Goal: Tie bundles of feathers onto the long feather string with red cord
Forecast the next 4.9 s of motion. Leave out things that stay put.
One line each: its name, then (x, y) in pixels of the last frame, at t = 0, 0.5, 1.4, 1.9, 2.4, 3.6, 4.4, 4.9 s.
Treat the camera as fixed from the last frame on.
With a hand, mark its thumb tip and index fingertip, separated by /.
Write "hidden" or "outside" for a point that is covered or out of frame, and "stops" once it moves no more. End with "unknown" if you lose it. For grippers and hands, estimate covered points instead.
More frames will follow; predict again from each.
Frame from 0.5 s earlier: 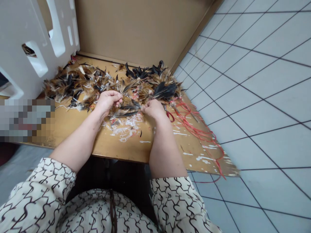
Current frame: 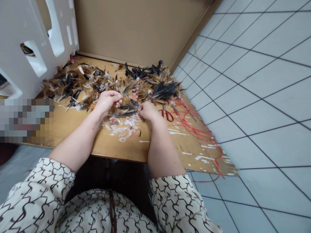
small brown feather bundle: (128, 89) (128, 88) (134, 91) (127, 88) (137, 98) (130, 86) (130, 92) (134, 93)
left hand: (123, 97)/(122, 98) (123, 97)/(122, 98) (127, 102)/(127, 102) (122, 97)/(121, 98) (130, 107)/(126, 106) (126, 97)/(122, 98) (124, 100)/(122, 99) (127, 102)/(125, 102)
right hand: (140, 113)/(137, 113) (139, 102)/(140, 100) (131, 95)/(137, 94) (134, 92)/(138, 93) (135, 99)/(137, 96) (127, 108)/(127, 105) (134, 100)/(134, 102) (126, 103)/(128, 104)

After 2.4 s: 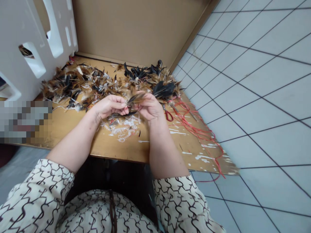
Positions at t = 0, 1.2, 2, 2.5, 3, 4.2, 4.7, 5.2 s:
small brown feather bundle: (136, 98) (128, 86) (129, 92) (133, 93) (125, 86) (121, 81) (130, 88) (126, 85)
left hand: (128, 107)/(125, 106) (124, 97)/(121, 98) (123, 100)/(120, 100) (126, 102)/(123, 102) (119, 96)/(118, 96) (118, 93)/(116, 93) (124, 100)/(123, 100) (122, 97)/(119, 97)
right hand: (133, 99)/(136, 96) (126, 109)/(126, 105) (133, 100)/(133, 102) (125, 103)/(127, 104) (129, 101)/(130, 103) (121, 116)/(124, 117) (127, 92)/(130, 98) (130, 94)/(132, 97)

